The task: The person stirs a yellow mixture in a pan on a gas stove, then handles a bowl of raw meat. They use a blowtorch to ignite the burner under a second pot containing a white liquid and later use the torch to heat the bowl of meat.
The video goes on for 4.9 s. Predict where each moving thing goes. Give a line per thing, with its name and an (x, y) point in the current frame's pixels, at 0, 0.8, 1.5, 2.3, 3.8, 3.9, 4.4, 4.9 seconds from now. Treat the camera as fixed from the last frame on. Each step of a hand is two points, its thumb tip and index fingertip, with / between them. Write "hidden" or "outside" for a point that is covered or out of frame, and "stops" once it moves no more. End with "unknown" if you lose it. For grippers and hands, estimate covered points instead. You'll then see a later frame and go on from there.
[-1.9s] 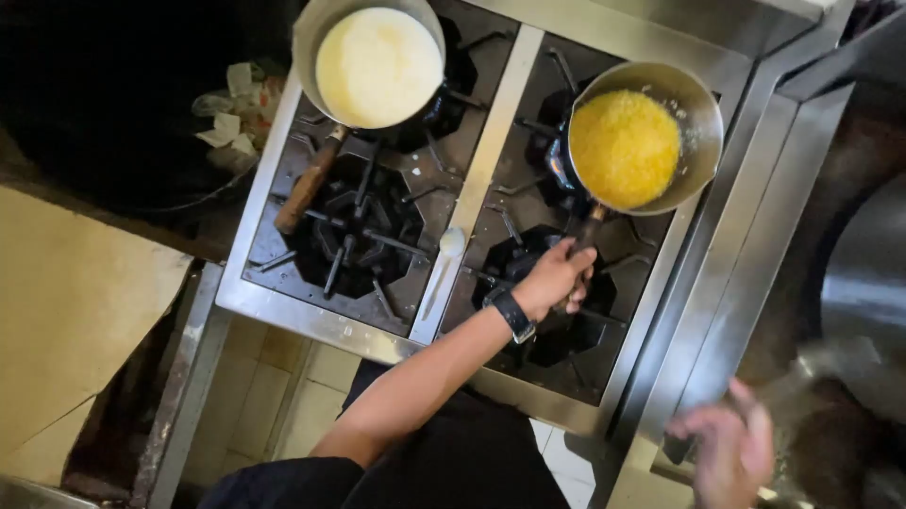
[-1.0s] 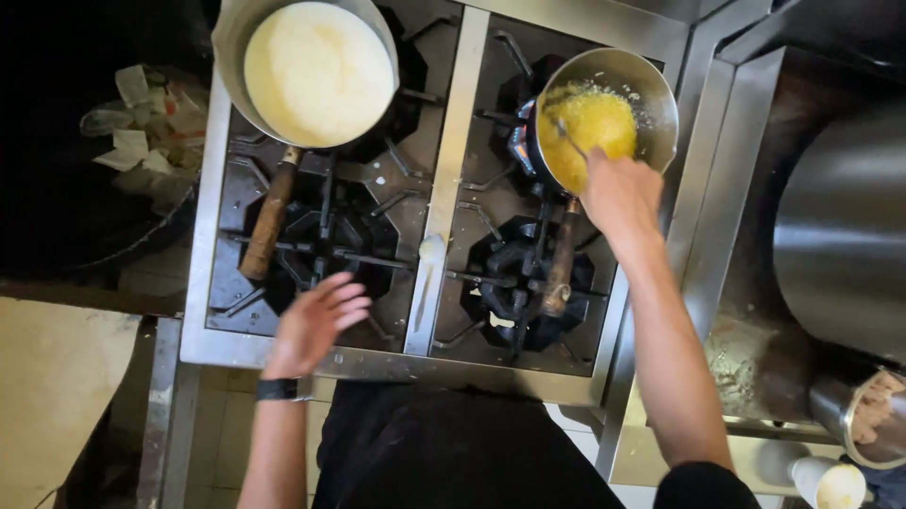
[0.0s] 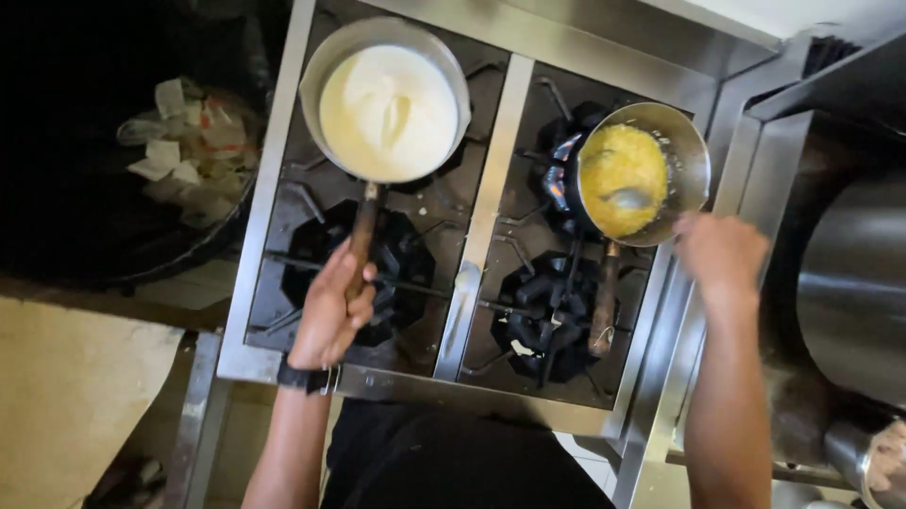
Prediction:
metal stirring spoon: (651, 206) (636, 197) (616, 222) (613, 196) (640, 169) (613, 194) (652, 173) (627, 190)
left hand: (351, 256)/(363, 234) (345, 267)/(366, 249) (354, 301)/(369, 289) (446, 330)/(462, 326) (323, 341)/(337, 330) (317, 357)/(325, 351) (290, 378)/(301, 397) (300, 377)/(302, 396)
right hand: (684, 235)/(678, 237) (663, 222)/(666, 234) (634, 253)/(636, 258) (631, 231)/(629, 234) (674, 206)/(658, 194) (645, 230)/(639, 232) (676, 204)/(665, 224) (651, 237)/(646, 242)

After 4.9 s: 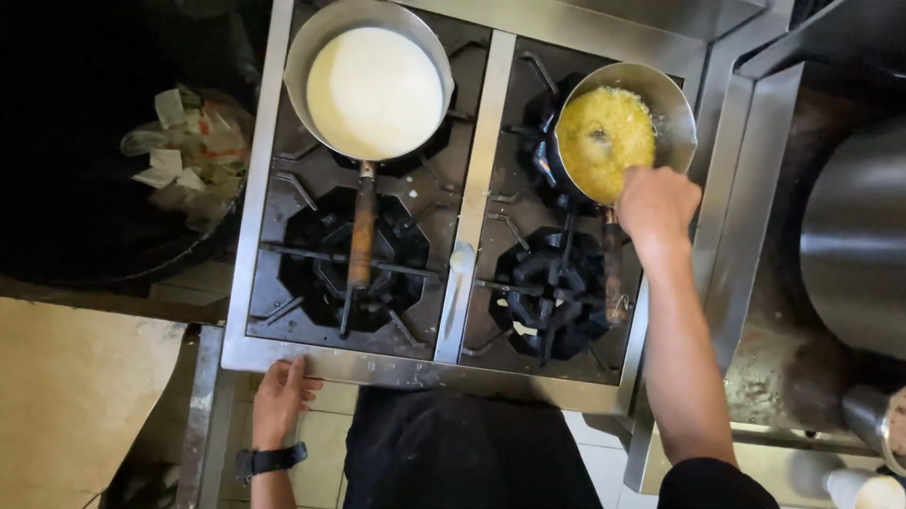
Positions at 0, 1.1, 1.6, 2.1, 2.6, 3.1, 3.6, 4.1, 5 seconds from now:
saucepan of yellow mixture: (624, 136) (624, 136) (624, 136) (624, 136) (645, 131) (631, 126) (630, 127) (619, 124) (622, 124)
metal stirring spoon: (612, 150) (652, 163) (613, 134) (644, 171) (637, 125) (657, 155) (623, 186) (587, 163) (592, 126)
left hand: (300, 359)/(304, 378) (307, 359)/(296, 374) (307, 358)/(297, 374) (460, 349)/(462, 346) (614, 266)/(610, 273) (604, 264)/(602, 265) (602, 263)/(601, 264) (593, 258)/(594, 259) (589, 257)/(587, 259)
right hand: (639, 195)/(635, 201) (676, 202)/(671, 199) (652, 165)/(633, 157) (672, 209)/(665, 206) (647, 164)/(640, 151) (687, 164)/(686, 183) (661, 208)/(652, 210) (621, 196)/(609, 188) (612, 167)/(603, 152)

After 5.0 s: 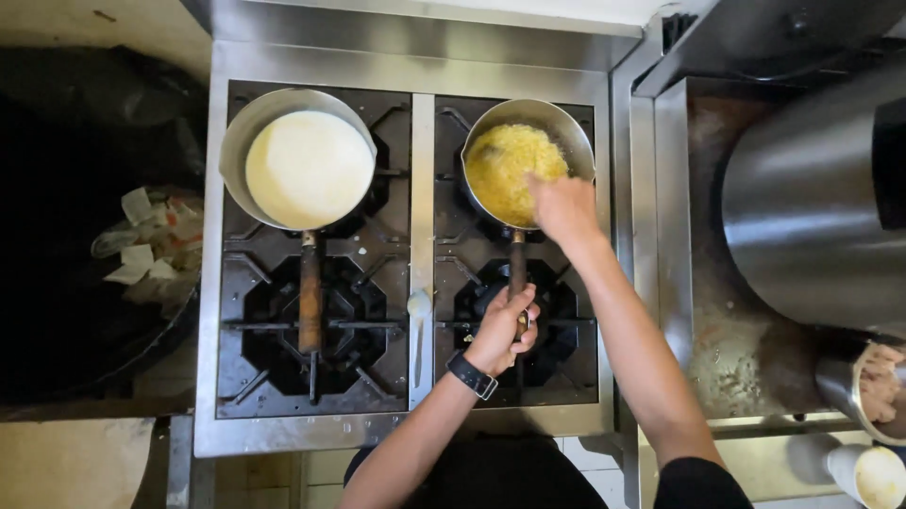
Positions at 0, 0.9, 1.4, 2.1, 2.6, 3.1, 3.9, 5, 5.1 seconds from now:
metal stirring spoon: (512, 167) (550, 151) (545, 151) (591, 199) (559, 225) (567, 228) (580, 195) (531, 207) (562, 198)
left hand: (531, 289)/(531, 290) (532, 288)/(532, 288) (529, 288)/(531, 288) (530, 289)/(529, 289) (531, 288)/(525, 295) (501, 313)/(516, 322) (512, 285)/(521, 279) stops
right hand: (539, 200)/(529, 188) (580, 177)/(580, 185) (570, 180)/(570, 192) (629, 236)/(616, 222) (569, 276)/(567, 271) (561, 280)/(554, 277) (606, 232)/(599, 223) (566, 223)/(561, 218) (596, 200)/(595, 204)

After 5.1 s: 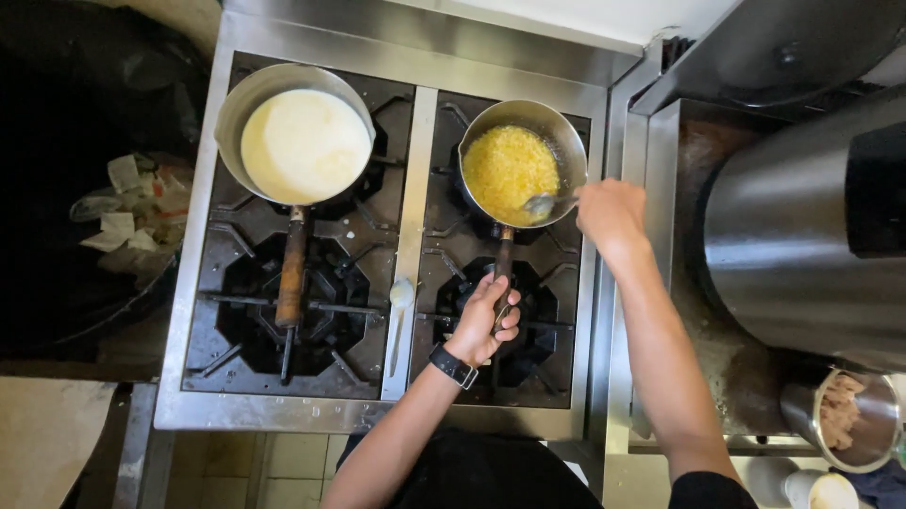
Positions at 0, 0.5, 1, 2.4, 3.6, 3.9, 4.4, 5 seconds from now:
metal stirring spoon: (553, 202) (550, 202) (534, 204) (551, 230) (612, 278) (733, 396) (761, 474) outside
steel bowl of raw meat: (851, 417) (851, 417) (851, 417) (851, 417) (851, 417) (851, 417) (851, 417) (787, 428)
left hand: (504, 280)/(505, 277) (506, 279)/(508, 277) (504, 278)/(506, 275) (498, 276)/(522, 279) (490, 317)/(528, 318) (582, 379)/(616, 395) (728, 427)/(738, 428) (748, 419)/(743, 420)
right hand: (586, 206)/(585, 211) (582, 204)/(582, 219) (565, 212)/(565, 227) (555, 284)/(555, 278) (607, 332)/(594, 325) (723, 440)/(703, 433) (741, 499)/(720, 488) outside

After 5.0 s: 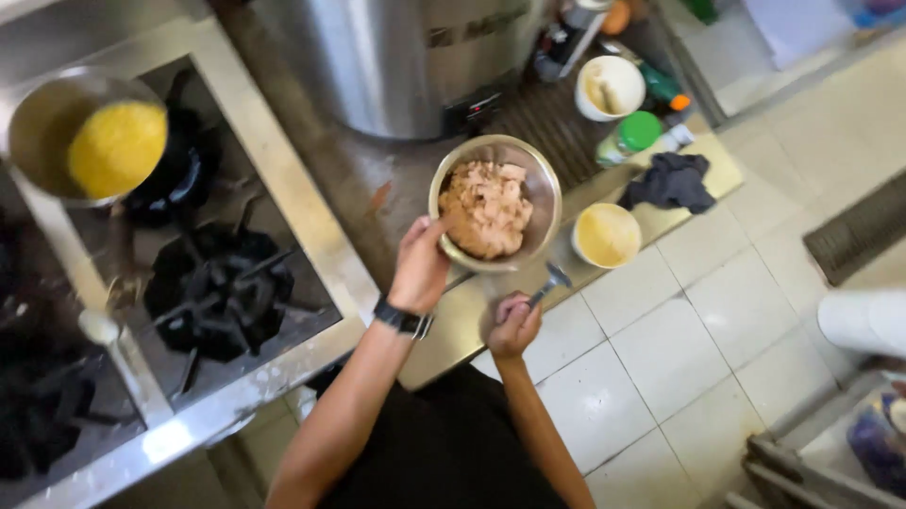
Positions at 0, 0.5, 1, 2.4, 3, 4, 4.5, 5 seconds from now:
metal stirring spoon: (546, 287) (521, 241) (337, 265) (222, 341) (396, 295) (472, 245) (474, 251) (484, 253)
steel bowl of raw meat: (495, 202) (297, 253) (183, 296) (121, 340) (316, 248) (420, 211) (416, 199) (416, 199)
left hand: (446, 221)/(442, 225) (245, 292)/(229, 285) (134, 348)/(112, 384) (26, 377)/(7, 404) (234, 280)/(224, 301) (376, 237)/(366, 226) (348, 254)/(347, 231) (338, 253)/(345, 237)
right hand: (530, 301)/(505, 312) (480, 289)/(473, 287) (329, 354)/(319, 332) (222, 376)/(229, 383) (400, 321)/(400, 334) (477, 286)/(466, 296) (481, 282)/(478, 294) (484, 288)/(480, 296)

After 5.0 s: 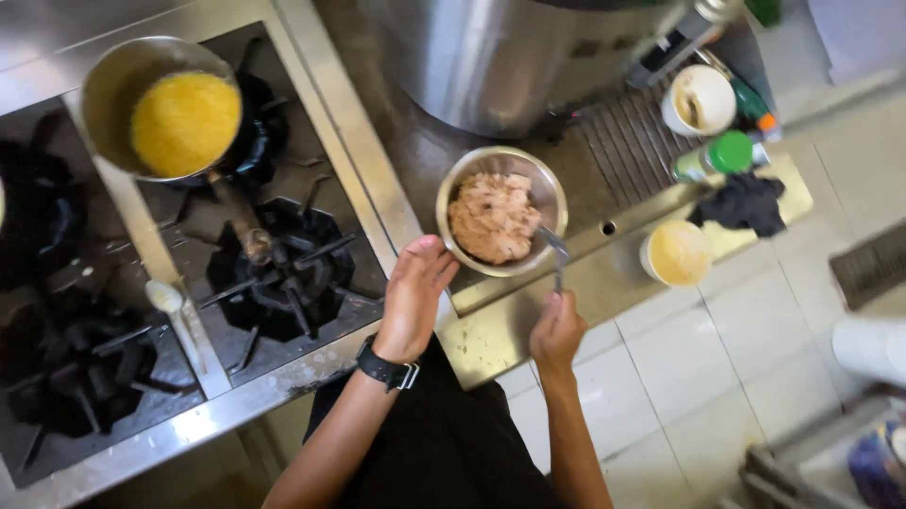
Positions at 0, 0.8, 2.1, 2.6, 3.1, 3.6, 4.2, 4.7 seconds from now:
saucepan of yellow mixture: (161, 110) (159, 115) (152, 112) (146, 106) (143, 106) (139, 103) (136, 106) (153, 103)
metal stirring spoon: (558, 263) (549, 254) (221, 133) (204, 122) (221, 101) (215, 130) (242, 149) (298, 190)
left hand: (430, 255)/(435, 237) (217, 233)/(251, 229) (198, 232)/(228, 230) (189, 231)/(218, 229) (186, 230)/(215, 228) (184, 229)/(208, 227) (178, 230)/(204, 228) (196, 229)/(222, 228)
right hand: (555, 299)/(548, 305) (545, 299)/(540, 302) (228, 119)/(249, 133) (229, 119)/(232, 124) (237, 92)/(256, 105) (247, 165)/(249, 167) (260, 188)/(264, 203) (312, 235)/(308, 234)

